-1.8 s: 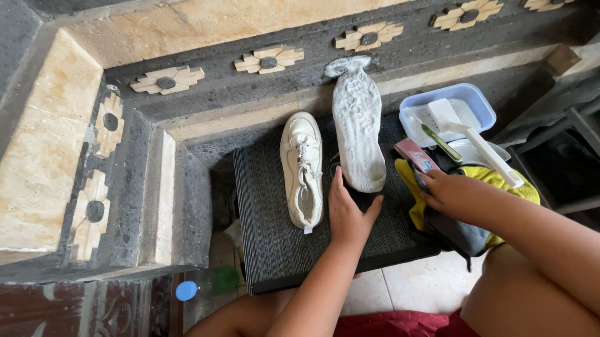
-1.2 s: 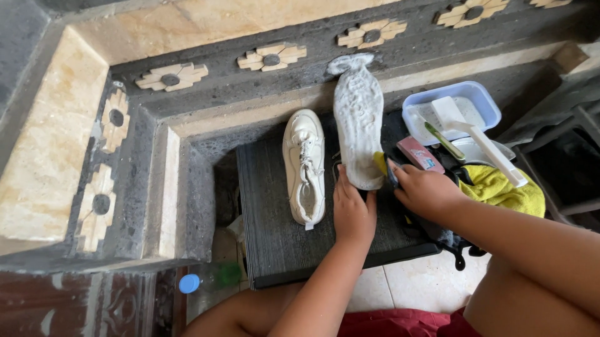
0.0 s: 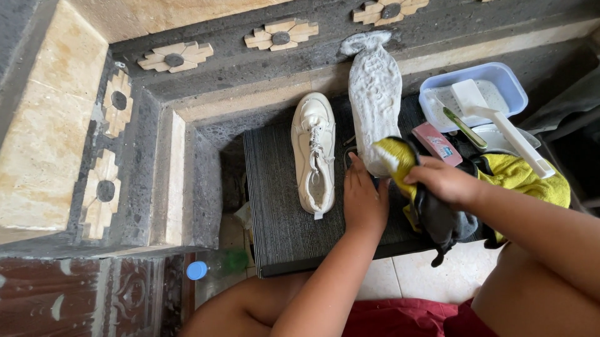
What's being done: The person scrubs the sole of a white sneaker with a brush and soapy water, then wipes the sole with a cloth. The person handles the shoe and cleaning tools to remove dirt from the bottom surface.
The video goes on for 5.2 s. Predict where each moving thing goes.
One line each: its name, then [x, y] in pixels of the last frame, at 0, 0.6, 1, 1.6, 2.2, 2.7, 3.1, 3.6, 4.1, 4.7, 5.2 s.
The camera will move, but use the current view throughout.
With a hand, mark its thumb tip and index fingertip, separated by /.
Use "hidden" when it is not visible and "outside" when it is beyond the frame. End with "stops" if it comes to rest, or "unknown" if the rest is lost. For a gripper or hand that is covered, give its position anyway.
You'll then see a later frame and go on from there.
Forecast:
yellow and gray cloth: [429, 201] [437, 181] [436, 187] [412, 201] [436, 190] [428, 209] [430, 211] [433, 204] [422, 211] [427, 199] [441, 143]
left hand: [387, 179]/[352, 156] [387, 176]/[351, 153] [385, 178]/[354, 151] [380, 177]/[355, 152] [383, 176]/[343, 151] [381, 175]/[343, 151] stops
right hand: [400, 182]/[398, 185] [418, 129]/[409, 116] [405, 145]/[397, 140] [386, 186]/[394, 200] [420, 167]/[418, 185] [405, 178]/[397, 156] [405, 179]/[395, 151] [410, 166]/[405, 145] [392, 186]/[395, 185] [404, 170]/[397, 176] [426, 97]/[420, 87]

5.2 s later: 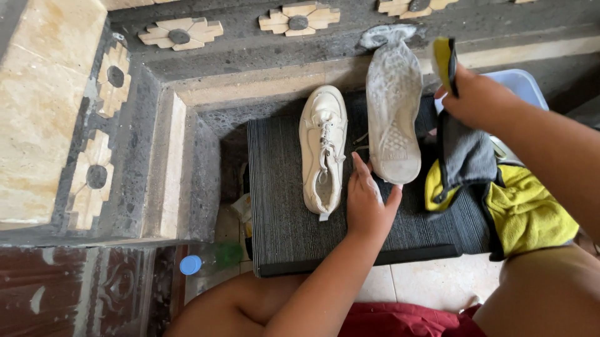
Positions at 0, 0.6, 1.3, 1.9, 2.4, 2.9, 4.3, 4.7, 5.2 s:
white sneaker: [394, 112] [396, 118] [393, 117] [390, 117] [390, 119] [391, 113] [388, 109] [389, 101] [386, 84]
yellow and gray cloth: [459, 150] [450, 109] [444, 103] [442, 107] [436, 117] [436, 144] [447, 175] [440, 188] [451, 179]
left hand: [398, 186]/[354, 154] [409, 193]/[355, 160] [404, 189]/[352, 159] [402, 189]/[351, 159] [403, 190]/[352, 159] [404, 185]/[352, 157] [401, 180]/[349, 149] [401, 181]/[347, 149] [441, 193]/[373, 134]
right hand: [449, 100]/[443, 88] [468, 57]/[411, 33] [430, 64]/[405, 38] [422, 78]/[403, 55] [423, 96]/[397, 74] [419, 129]/[396, 116] [424, 160]/[401, 144] [419, 178]/[436, 190] [453, 155]/[403, 162]

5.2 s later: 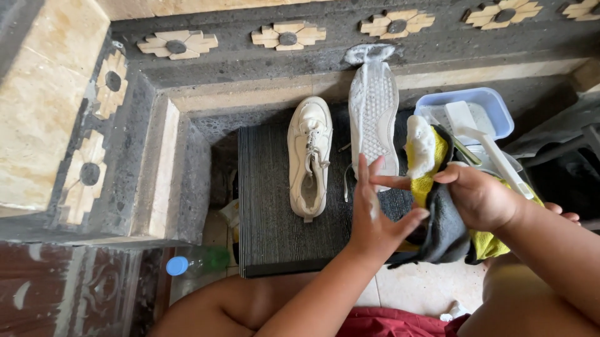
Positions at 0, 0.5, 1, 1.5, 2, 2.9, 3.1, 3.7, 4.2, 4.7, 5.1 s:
white sneaker: [373, 122] [373, 122] [373, 122] [373, 122] [373, 122] [373, 122] [373, 122] [373, 122] [373, 122] [355, 108] [361, 108]
yellow and gray cloth: [433, 201] [433, 193] [412, 193] [405, 230] [422, 225] [440, 220] [436, 219] [450, 210] [434, 189] [420, 118] [404, 106]
left hand: [423, 216]/[359, 156] [454, 225]/[377, 131] [469, 215]/[460, 159] [452, 158]/[423, 204] [436, 92]/[429, 113] [385, 90]/[407, 52] [384, 90]/[415, 52] [402, 105]/[416, 55] [373, 158]/[336, 113] [373, 174]/[322, 131] [367, 176]/[341, 133]
right hand: [434, 178]/[387, 183] [444, 200]/[437, 213] [397, 227]/[397, 209] [403, 219]/[407, 209] [419, 216]/[427, 195] [435, 201]/[439, 169] [451, 207]/[444, 190] [460, 185]/[461, 169] [421, 150]/[408, 124] [394, 71]/[395, 57] [384, 59]/[384, 63]

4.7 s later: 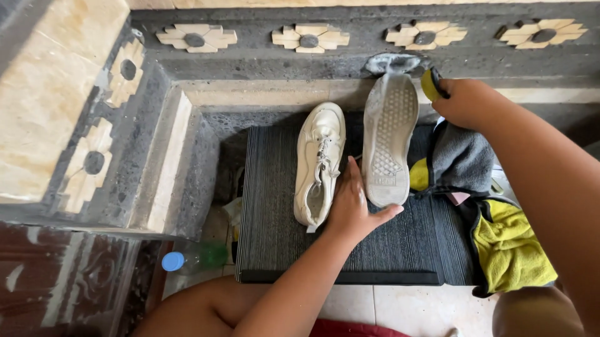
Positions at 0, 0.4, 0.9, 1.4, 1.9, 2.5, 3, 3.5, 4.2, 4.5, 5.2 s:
white sneaker: [389, 139] [394, 139] [399, 132] [395, 145] [402, 140] [401, 144] [398, 149] [400, 137] [392, 123] [389, 127] [383, 124]
yellow and gray cloth: [457, 154] [442, 141] [448, 133] [435, 142] [455, 134] [451, 146] [438, 178] [453, 184] [432, 144] [429, 149] [415, 171]
left hand: [400, 210]/[350, 157] [394, 210]/[370, 161] [388, 206]/[369, 166] [386, 205]/[369, 163] [384, 207]/[365, 162] [386, 209]/[370, 168] [387, 209]/[367, 165] [394, 201]/[365, 157] [387, 186]/[360, 146] [388, 191]/[362, 150] [380, 190]/[351, 149]
right hand: [435, 103]/[436, 86] [426, 90]/[424, 92] [438, 86]/[434, 92] [414, 103]/[391, 78] [452, 87]/[449, 92] [434, 97]/[428, 82] [407, 141]/[393, 120] [442, 144]/[455, 148] [425, 102]/[419, 106] [417, 103]/[409, 112] [378, 143]/[399, 157]

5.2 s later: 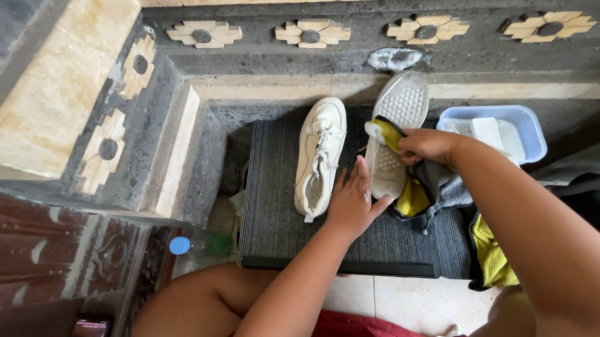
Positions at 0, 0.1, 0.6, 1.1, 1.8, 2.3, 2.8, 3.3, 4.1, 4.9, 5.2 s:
white sneaker: [396, 134] [395, 135] [399, 129] [400, 135] [400, 135] [400, 135] [400, 135] [400, 135] [401, 136] [416, 145] [416, 146]
yellow and gray cloth: [428, 183] [428, 184] [457, 222] [495, 229] [488, 234] [479, 244] [490, 250] [494, 252] [479, 207] [467, 161] [460, 165]
white long-handled scrub brush: [487, 134] [487, 134] [487, 134] [487, 134] [540, 159] [556, 163] stops
green toothbrush: [484, 174] [484, 174] [484, 174] [484, 174] [458, 146] [449, 149] [457, 140] stops
left hand: [391, 201]/[362, 158] [393, 200]/[357, 158] [392, 197]/[351, 154] [443, 192]/[454, 159] [453, 178]/[460, 169] [454, 192]/[462, 159] [454, 196]/[464, 161] [460, 197]/[455, 169] [404, 194]/[356, 151] [404, 208]/[380, 182] [400, 205]/[379, 182]
right hand: [391, 152]/[412, 167] [386, 154]/[411, 170] [447, 197]/[462, 209] [491, 183]/[511, 153] [474, 181]/[490, 157] [470, 195]/[476, 158] [488, 201]/[499, 167] [494, 208]/[492, 180] [447, 148]/[452, 147] [460, 109]/[449, 69] [455, 118]/[451, 70]

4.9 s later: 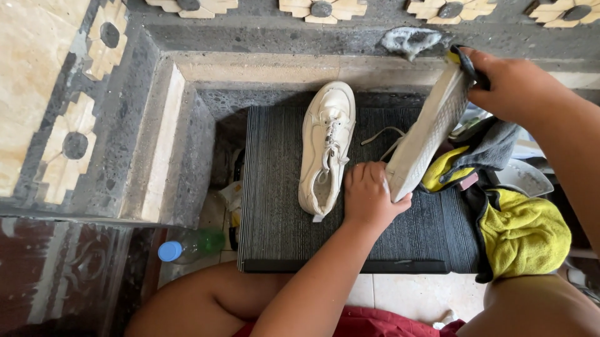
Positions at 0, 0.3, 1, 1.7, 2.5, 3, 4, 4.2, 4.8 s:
white sneaker: [427, 131] [427, 132] [419, 120] [428, 113] [428, 107] [421, 127] [441, 146] [436, 143] [421, 141]
yellow and gray cloth: [476, 148] [473, 153] [451, 194] [448, 182] [480, 191] [485, 179] [504, 188] [479, 199] [463, 217]
left hand: [407, 197]/[384, 169] [403, 194]/[382, 169] [410, 186]/[380, 166] [421, 179]/[385, 157] [389, 148]/[385, 128] [373, 161]/[392, 157] [387, 159]/[402, 157] [382, 155]/[399, 155] [373, 157]/[380, 156]
right hand: [474, 92]/[463, 46] [473, 101]/[470, 47] [423, 163]/[408, 145] [445, 151]/[425, 118] [488, 173]/[488, 146] [487, 105]/[484, 79] [495, 150]/[482, 103] [473, 171]/[446, 132] [447, 191]/[417, 158]

